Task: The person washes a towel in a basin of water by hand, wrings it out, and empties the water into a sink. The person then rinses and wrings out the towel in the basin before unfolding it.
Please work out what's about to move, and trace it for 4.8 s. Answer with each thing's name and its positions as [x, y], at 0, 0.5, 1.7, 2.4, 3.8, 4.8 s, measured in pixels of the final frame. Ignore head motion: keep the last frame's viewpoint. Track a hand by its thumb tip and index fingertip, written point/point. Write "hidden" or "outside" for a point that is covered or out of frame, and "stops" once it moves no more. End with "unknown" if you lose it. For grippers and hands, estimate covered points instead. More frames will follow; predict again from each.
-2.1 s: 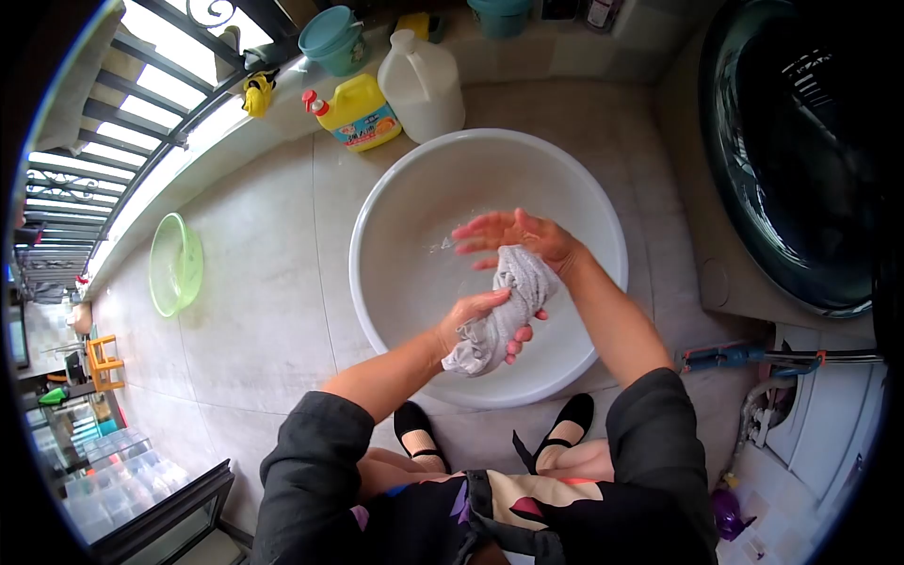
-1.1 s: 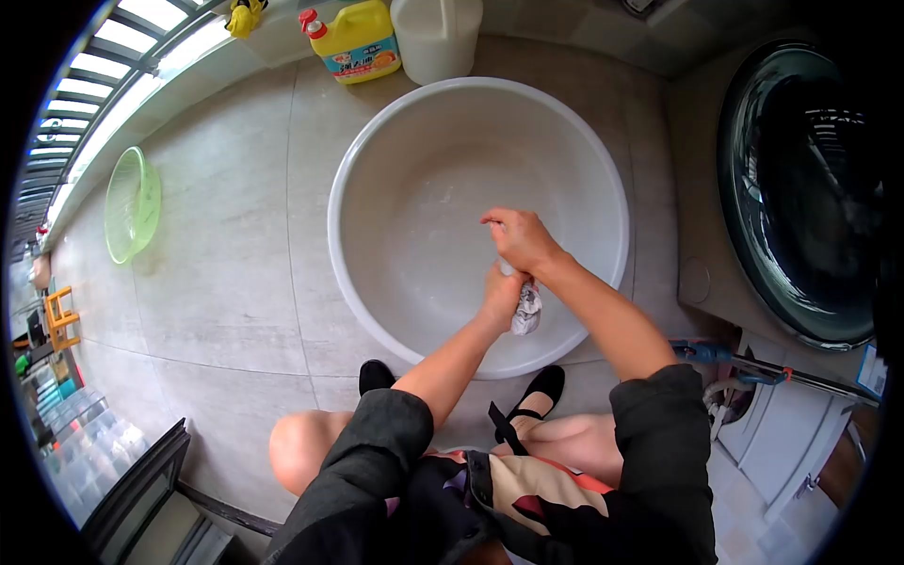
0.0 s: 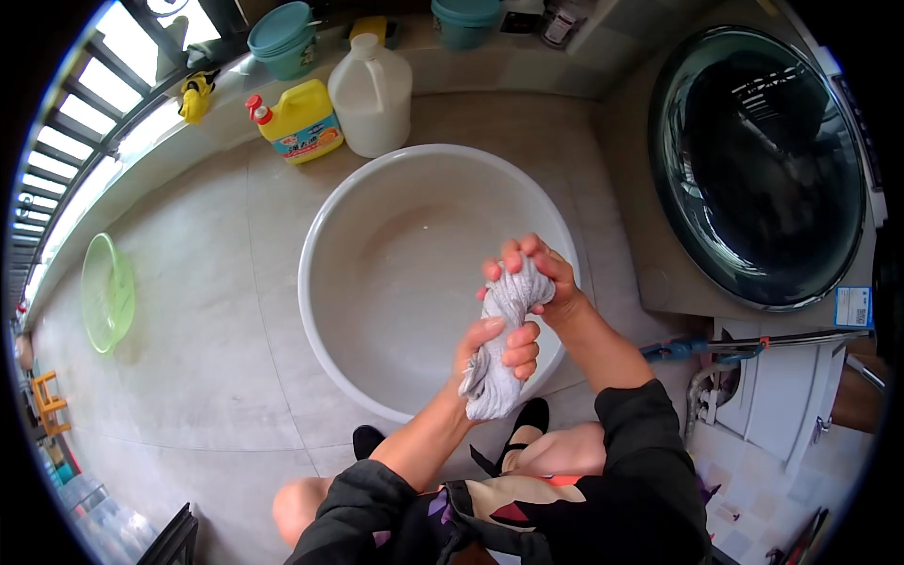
light gray towel: [503, 329] [512, 349] [483, 350] [449, 282] [508, 347] [430, 291]
left hand: [492, 320]/[532, 310] [528, 333]/[529, 331] [480, 316]/[487, 309] [408, 262]/[436, 252] [501, 360]/[533, 339] [404, 284]/[389, 253]
right hand: [543, 263]/[530, 253] [493, 291]/[473, 288] [446, 300]/[435, 289] [467, 300]/[471, 289] [471, 293]/[457, 301] [465, 298]/[472, 252]

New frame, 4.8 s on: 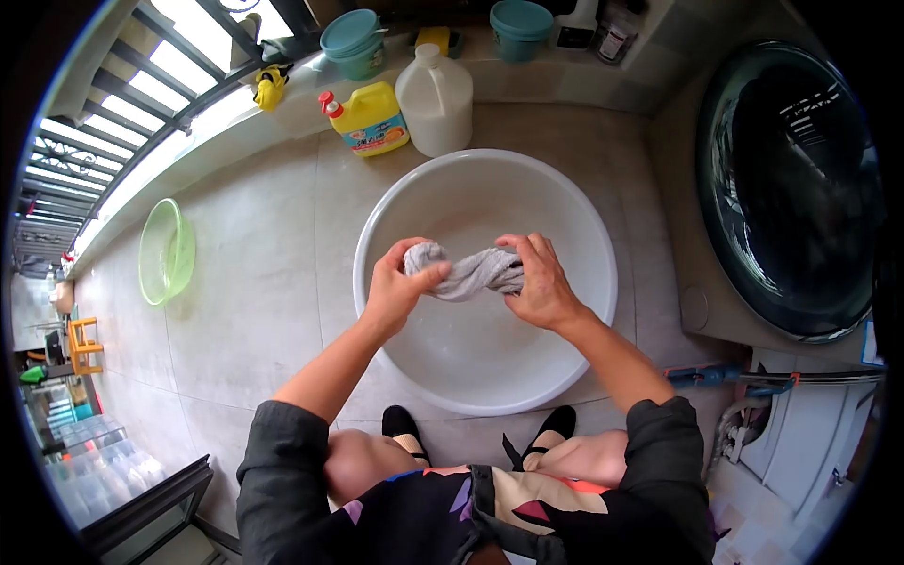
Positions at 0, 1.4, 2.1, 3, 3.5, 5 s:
light gray towel: [468, 274] [453, 131] [544, 121] [742, 266] [745, 233] [719, 199]
left hand: [444, 263]/[435, 237] [323, 128]/[319, 82] [344, 31]/[363, 29] [568, 311]/[558, 283] [674, 172]/[678, 151] [657, 97]/[646, 54]
right hand: [499, 285]/[509, 243] [606, 121]/[597, 101] [766, 146]/[756, 124] [843, 213]/[800, 181] [861, 262]/[841, 224] [829, 212]/[818, 196]

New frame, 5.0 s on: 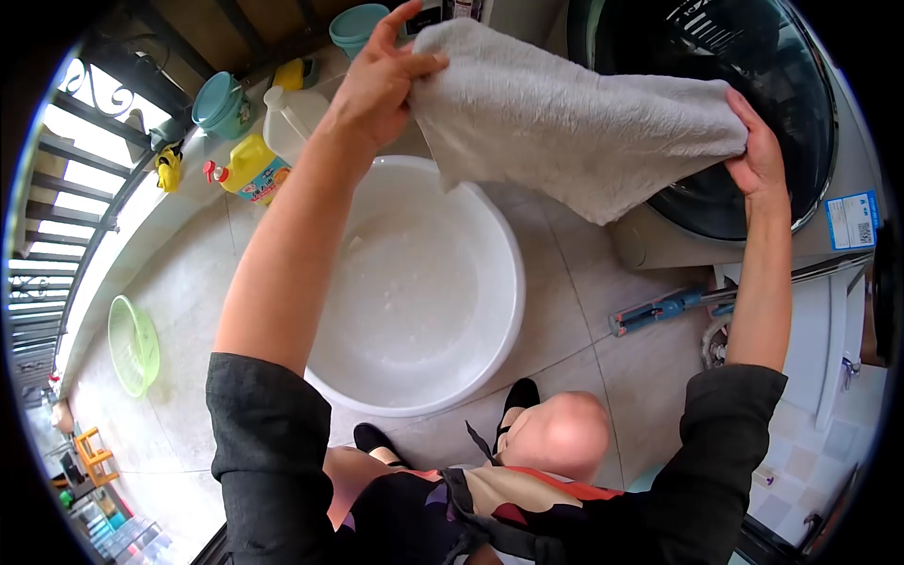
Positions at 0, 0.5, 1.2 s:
light gray towel: [572, 127] [577, 153] [549, 64]
left hand: [442, 55]/[429, 16] [473, 126]/[479, 94] [449, 100]/[455, 74]
right hand: [734, 92]/[715, 81] [737, 115]/[723, 105] [637, 70]/[637, 66]

